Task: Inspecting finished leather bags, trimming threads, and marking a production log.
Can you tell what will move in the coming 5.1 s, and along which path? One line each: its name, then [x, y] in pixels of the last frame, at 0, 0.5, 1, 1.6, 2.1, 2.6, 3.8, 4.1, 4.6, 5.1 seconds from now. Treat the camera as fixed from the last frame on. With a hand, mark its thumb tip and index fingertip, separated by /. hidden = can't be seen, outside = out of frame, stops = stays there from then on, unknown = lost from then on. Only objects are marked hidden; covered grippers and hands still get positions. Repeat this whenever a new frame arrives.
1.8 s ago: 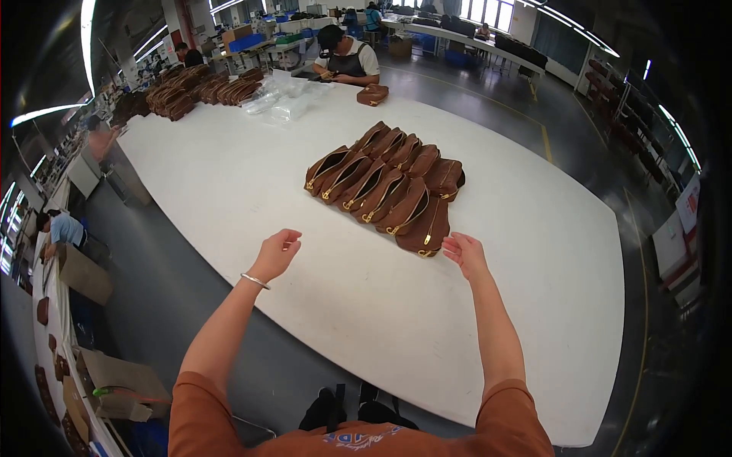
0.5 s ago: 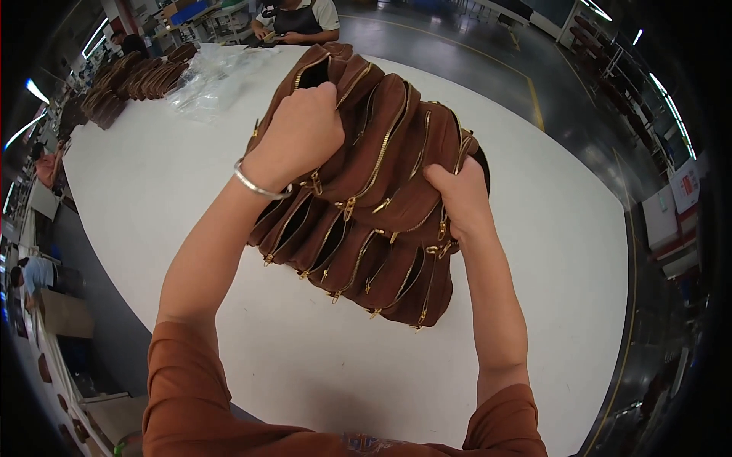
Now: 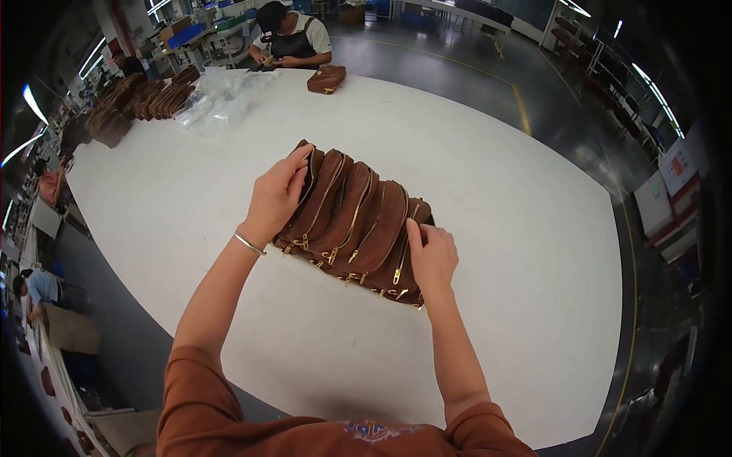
stack of brown leather zip bags: [352, 223] [346, 230] [343, 227] [320, 314] [269, 430] outside hidden hidden hidden hidden
single brown leather zip bag: [300, 189] [282, 194] [281, 199] [255, 315] outside outside hidden hidden hidden hidden
left hand: [305, 175]/[299, 158] [271, 190]/[281, 204] [268, 208]/[279, 208] [260, 317]/[273, 307] outside unknown
right hand: [404, 233]/[424, 238] [446, 247]/[422, 251] [438, 237]/[408, 229] [410, 305]/[385, 300] [338, 397]/[329, 406] outside unknown

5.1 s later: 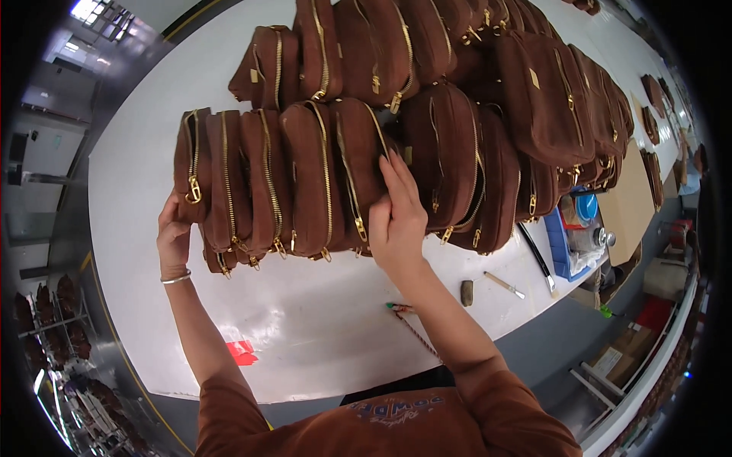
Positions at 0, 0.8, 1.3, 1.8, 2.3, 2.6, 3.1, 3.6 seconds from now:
stack of brown leather zip bags: [292, 181] [273, 186] stops
single brown leather zip bag: [193, 163] hidden hidden hidden [180, 276] [180, 276] [166, 197] [154, 188]
metal stool: hidden [450, 404] [424, 402] hidden hidden hidden hidden hidden
left hand: [182, 227]/[187, 184] [162, 240]/[161, 227] [265, 321]/[244, 300] [277, 322]/[260, 302] [258, 306]/[235, 292] [213, 262]/[185, 257] [171, 199]/[155, 189] [161, 184]/[157, 188]
right hand: [382, 201]/[389, 161] [479, 360]/[482, 363] [429, 370]/[434, 367] [415, 333]/[421, 329] [417, 330]/[421, 321] [426, 321]/[432, 312] [430, 294]/[435, 287] [433, 308]/[438, 303]

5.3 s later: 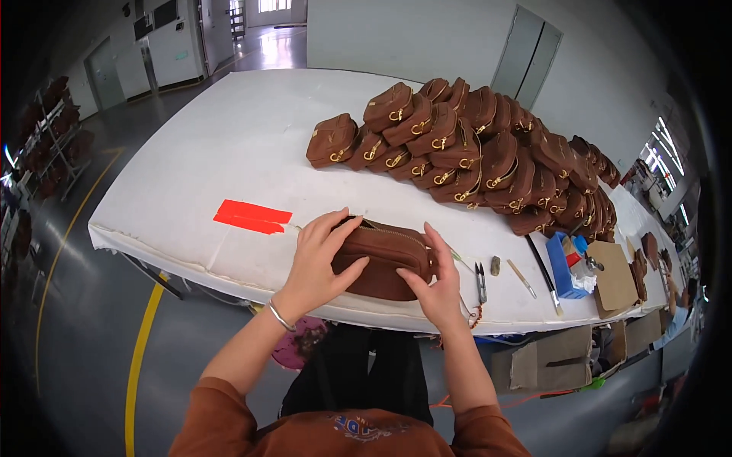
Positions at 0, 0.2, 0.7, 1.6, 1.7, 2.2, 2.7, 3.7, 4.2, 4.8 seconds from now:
single brown leather zip bag: [381, 260] [380, 241] [367, 248] [341, 193] stops
cardboard log sheet with handwriting: hidden hidden hidden hidden hidden hidden hidden [446, 299] [413, 287] [415, 291]
left hand: [354, 257]/[354, 223] [358, 250]/[347, 228] [357, 223]/[349, 241] [359, 229]/[341, 211] [405, 278]/[390, 241] [456, 308]/[443, 265] [457, 310]/[451, 270] [450, 335]/[456, 309] [424, 324]/[426, 290] [425, 328]/[431, 292]
right hand: [400, 272]/[424, 226] [404, 248]/[422, 206] [378, 254]/[384, 237] [598, 339]/[596, 340] [593, 331]/[589, 335] [578, 350]/[577, 343] [582, 346]/[579, 349] [503, 292]/[497, 284] [549, 245]/[559, 240] [553, 252]/[563, 246]

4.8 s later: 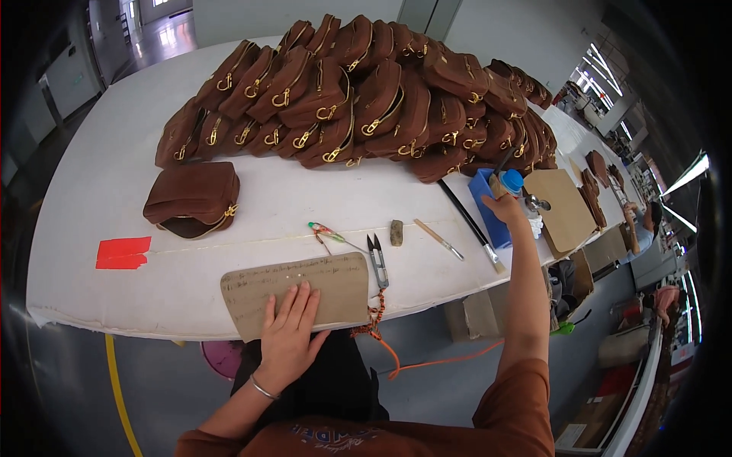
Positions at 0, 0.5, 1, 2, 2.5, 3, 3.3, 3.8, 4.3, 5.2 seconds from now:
cardboard log sheet with handwriting: [295, 295] [294, 296] [292, 297] [255, 307] [254, 312] stops
ballpoint pen: [503, 162] [503, 162] [527, 170] [371, 278] [375, 265] [359, 289] [359, 288] [368, 287] [364, 291] [365, 295]
right hand: [479, 194]/[491, 184] [490, 198]/[494, 197] [515, 168]/[516, 173] [334, 272]/[334, 264] [343, 257]/[343, 251] [321, 282]/[324, 274] [320, 283]/[323, 275] [328, 278]/[334, 280] [325, 283]/[333, 284] [326, 285]/[336, 286]

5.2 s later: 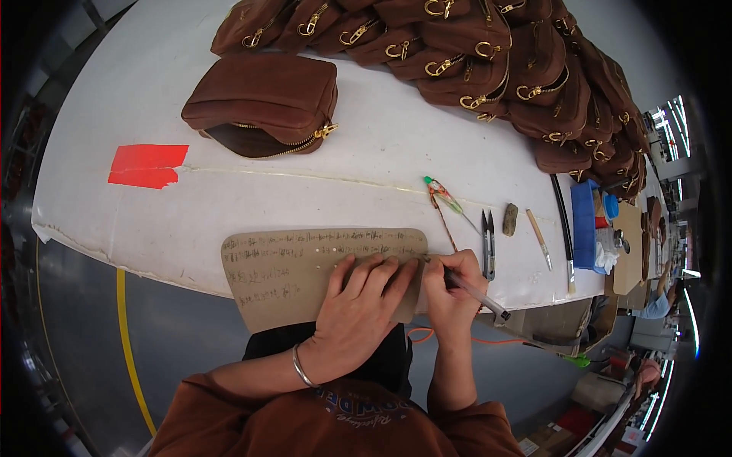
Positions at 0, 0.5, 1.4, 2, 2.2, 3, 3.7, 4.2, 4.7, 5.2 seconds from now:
cardboard log sheet with handwriting: [321, 278] [321, 278] [321, 278] [322, 277] [322, 277] [329, 271] [331, 272] [384, 296] [623, 344] [597, 328]
ballpoint pen: [468, 288] [468, 286] [474, 281] [468, 283] [469, 282] [498, 279] [606, 196] [615, 187] stops
right hand: [428, 261]/[439, 267] [431, 259]/[441, 268] [434, 259]/[442, 268] [426, 258]/[433, 264] [428, 259]/[436, 267] [467, 253]/[470, 255] [592, 210]/[599, 218] [467, 310]/[444, 307] [621, 377]/[624, 369] [616, 338]/[617, 328]

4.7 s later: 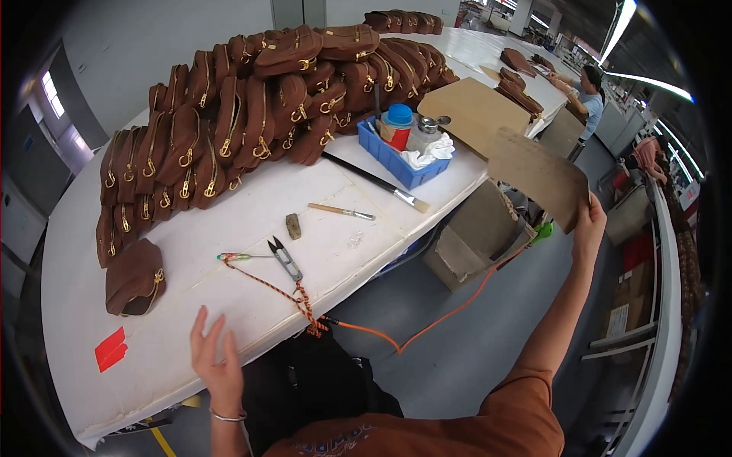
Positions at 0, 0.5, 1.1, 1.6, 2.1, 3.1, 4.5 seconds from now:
single brown leather zip bag: [135, 278] [135, 278] [135, 278] [135, 278] [135, 278] [180, 285] [213, 298]
cardboard log sheet with handwriting: [540, 175] [523, 190] hidden hidden hidden hidden hidden
left hand: [228, 339]/[221, 320] [191, 340]/[188, 329] [193, 341]/[191, 332] [187, 347]/[184, 337] [193, 335]/[185, 324] [149, 342]/[125, 324] [182, 350]/[158, 317]
right hand: [575, 196]/[570, 187] [549, 175]/[541, 168] [521, 177]/[517, 174] [504, 193]/[498, 192] [513, 187]/[515, 184] [174, 316]/[158, 272] [170, 340]/[163, 333]

